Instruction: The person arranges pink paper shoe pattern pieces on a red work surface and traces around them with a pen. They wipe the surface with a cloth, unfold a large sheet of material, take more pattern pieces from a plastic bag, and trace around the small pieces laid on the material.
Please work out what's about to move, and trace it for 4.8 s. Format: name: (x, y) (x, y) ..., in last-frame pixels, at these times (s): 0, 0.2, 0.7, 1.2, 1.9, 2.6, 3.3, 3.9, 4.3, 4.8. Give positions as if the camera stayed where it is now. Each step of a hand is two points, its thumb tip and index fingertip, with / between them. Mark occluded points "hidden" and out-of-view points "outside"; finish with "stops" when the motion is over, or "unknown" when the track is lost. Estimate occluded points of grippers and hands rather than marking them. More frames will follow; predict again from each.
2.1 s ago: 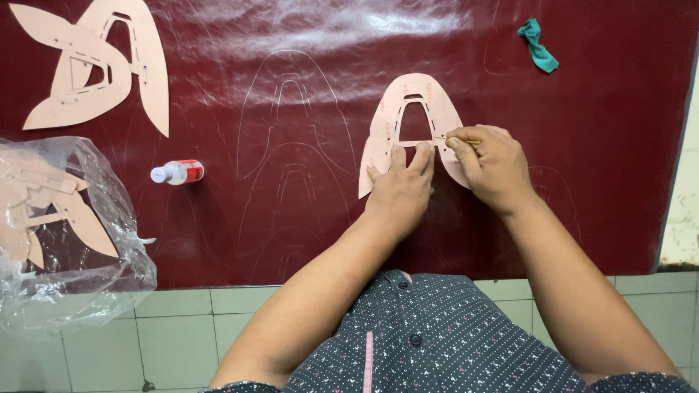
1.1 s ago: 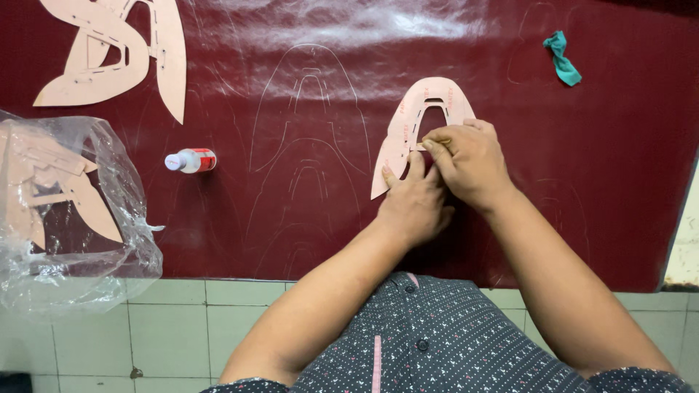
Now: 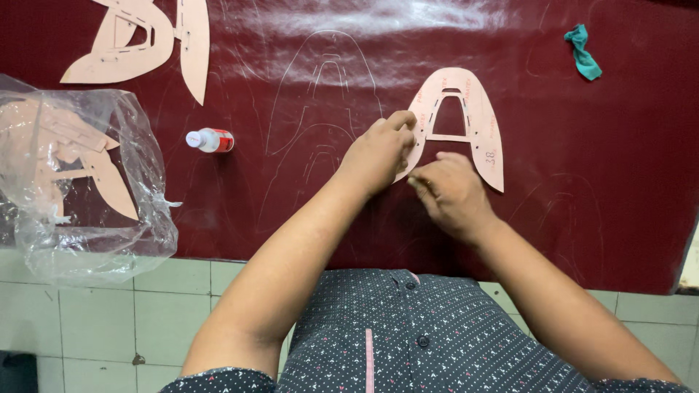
pink paper shoe pattern: (449, 118) (448, 122) (450, 118) (451, 113) (471, 68) (479, 31) (512, 21) (520, 47) (552, 57) (568, 55)
thin gold pen: (418, 175) (401, 191) (420, 161) (441, 130) (475, 74) (492, 5) outside (576, 22) (616, 46) (646, 66)
left hand: (401, 158)/(410, 146) (400, 162)/(409, 149) (405, 159)/(412, 145) (404, 155)/(413, 142) (434, 105)/(438, 92) (449, 61)/(458, 40) (477, 52)/(486, 33) (495, 84)/(515, 80) (523, 95)/(545, 89) (540, 92)/(563, 86)
right hand: (411, 181)/(415, 176) (399, 196)/(401, 188) (422, 173)/(422, 167) (439, 132)/(439, 128) (472, 72)/(472, 69) (488, 8)/(487, 7) outside (566, 17)/(566, 15) (610, 43)/(605, 43) (643, 61)/(637, 59)

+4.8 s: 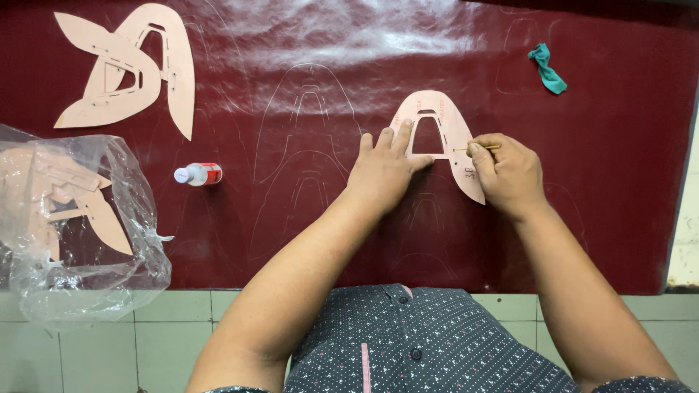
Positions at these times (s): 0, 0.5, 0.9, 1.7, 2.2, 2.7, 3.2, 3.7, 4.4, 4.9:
pink paper shoe pattern: (428, 138) (463, 147) (534, 201) (540, 301) (522, 284) (498, 268) (475, 264) (417, 362) outside outside
thin gold pen: (478, 148) (519, 176) (649, 225) outside outside outside (571, 300) hidden hidden hidden
left hand: (409, 167)/(431, 159) (442, 176)/(464, 168) (506, 269)/(525, 223) (521, 388)/(517, 353) (503, 378)/(500, 340) (476, 353)/(475, 319) (455, 341)/(450, 301) (397, 391)/(345, 336) outside outside
right hand: (474, 146)/(474, 143) (514, 176)/(514, 173) (655, 216)/(638, 215) (691, 160)/(690, 156) (686, 129)/(679, 125) outside/(696, 234) (557, 315)/(537, 281) outside/(471, 392) outside outside

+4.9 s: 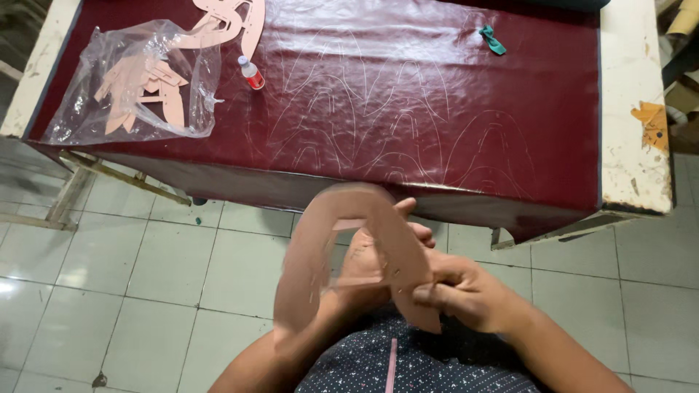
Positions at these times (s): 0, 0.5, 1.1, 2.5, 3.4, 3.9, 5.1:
pink paper shoe pattern: (352, 251) (335, 295) (278, 224) (242, 200) (300, 196) (323, 168) (395, 124)
pair of pink paper shoe patterns: (224, 22) (224, 22) (224, 22) (224, 22) (224, 22) (224, 22) (208, 47)
left hand: (403, 235)/(411, 209) (389, 238)/(401, 228) (348, 165)/(368, 162) (315, 149)/(324, 156) (287, 133)/(307, 118) (325, 143)/(334, 156) (209, 60)/(196, 54)
right hand: (423, 293)/(409, 290) (408, 314)/(396, 309) (350, 236)/(345, 239) (309, 202)/(290, 185) (359, 178)/(360, 204) (375, 165)/(371, 188) (403, 172)/(406, 173)

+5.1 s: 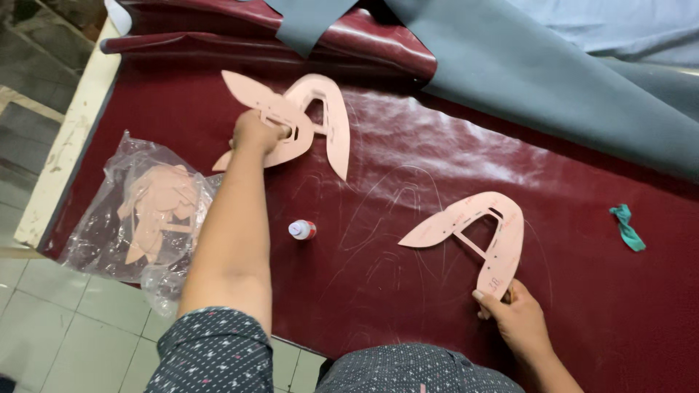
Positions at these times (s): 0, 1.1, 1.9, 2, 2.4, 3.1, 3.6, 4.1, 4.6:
pink paper shoe pattern: (478, 231) (529, 234) (482, 254) (484, 245) (444, 253) (292, 240) (211, 194) (202, 228) (202, 228)
pair of pink paper shoe patterns: (288, 122) (433, 230) (428, 255) (440, 234) (438, 257) (280, 243) (205, 197) (193, 224) (193, 224)
thin gold pen: hidden hidden hidden hidden hidden (348, 193) (308, 236) (267, 280) hidden
clear plastic bag of pattern pieces: (147, 216) (147, 216) (147, 216) (147, 216) (147, 216) (178, 217) (189, 205) (194, 219) (183, 223)
left hand: (286, 131)/(273, 121) (433, 238)/(432, 224) (424, 250)/(432, 238) (424, 238)/(427, 230) (453, 250)/(468, 249) (209, 301)/(177, 297) (218, 294)/(217, 290) (279, 312)/(260, 301) (305, 298)/(313, 293)
right hand: (481, 293)/(483, 290) (516, 295)/(509, 286) (512, 288)/(505, 281) (522, 285)/(516, 275) (463, 294)/(465, 267) (332, 209)/(329, 210) (250, 201)/(248, 207) (272, 289)/(263, 282) (420, 250)/(423, 219)

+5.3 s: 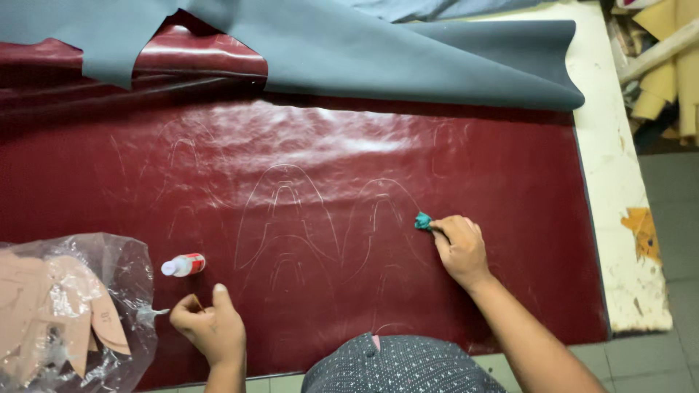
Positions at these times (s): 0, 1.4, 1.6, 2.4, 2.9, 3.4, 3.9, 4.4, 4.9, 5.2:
thin gold pen: hidden hidden outside (94, 368) (208, 284) (202, 294) (195, 286) (200, 266) (190, 259) hidden
clear plastic bag of pattern pieces: (68, 311) outside outside outside hidden hidden hidden hidden hidden hidden
small white bottle with red label: (185, 265) (180, 260) (182, 261) (298, 269) (417, 231) (410, 233) (404, 236) (422, 214) (424, 219) (426, 209)
small teal cloth: (423, 222) (207, 227) (196, 238) (303, 248) (417, 216) (410, 218) (404, 220) (420, 200) (417, 206) (422, 196)
large dark red leather sheet with grey backing: (306, 202) (306, 202) (306, 202) (306, 202) (302, 204) (301, 183) (297, 157) (298, 155) (297, 143) (297, 142)
left hand: (221, 288)/(192, 297) outside outside outside (223, 283)/(195, 253) (219, 295)/(188, 266) (208, 287)/(185, 263) (216, 262)/(187, 241) (202, 254)/(179, 239) (199, 253)/(178, 236)
right hand: (438, 232)/(436, 227) (233, 263)/(232, 217) (224, 252)/(228, 230) (317, 269)/(328, 248) (415, 222)/(425, 222) (404, 226)/(420, 220) (393, 232)/(412, 222) (411, 209)/(428, 202) (411, 218)/(425, 211) (413, 208)/(430, 200)

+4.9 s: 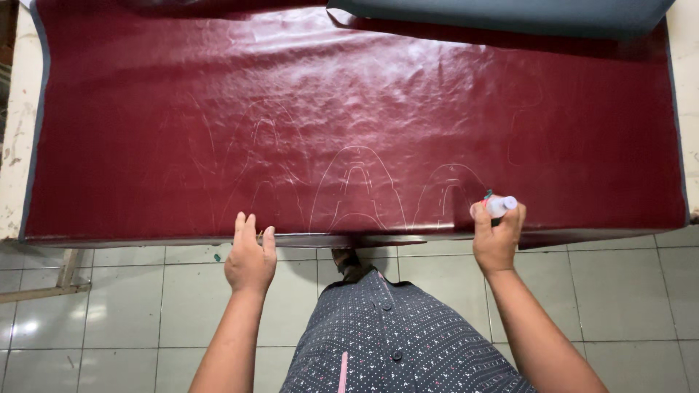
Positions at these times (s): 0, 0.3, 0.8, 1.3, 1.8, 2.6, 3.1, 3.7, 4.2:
small white bottle with red label: (496, 207) (498, 198) (498, 190) (481, 187) (442, 155) (666, 218) outside outside outside
small teal cloth: (488, 194) (494, 184) (495, 179) (484, 172) (446, 143) (612, 169) outside (671, 228) (665, 232)
large dark red leather sheet with grey backing: (355, 129) (356, 128) (350, 120) (326, 107) (350, 119) (400, 126) (401, 117) (382, 110) (370, 114)
left hand: (271, 230)/(250, 216) (268, 230)/(249, 213) (267, 213)/(261, 205) (370, 190)/(368, 165) (352, 191)/(355, 165) (338, 171)/(337, 151) (316, 137)/(312, 120) (336, 110)/(320, 87) (343, 57)/(338, 54)
right hand: (477, 207)/(492, 200) (479, 197)/(498, 190) (479, 193)/(493, 189) (466, 190)/(485, 176) (428, 166)/(448, 146) (634, 208)/(652, 213) outside (644, 210)/(647, 216) (638, 219)/(642, 227)

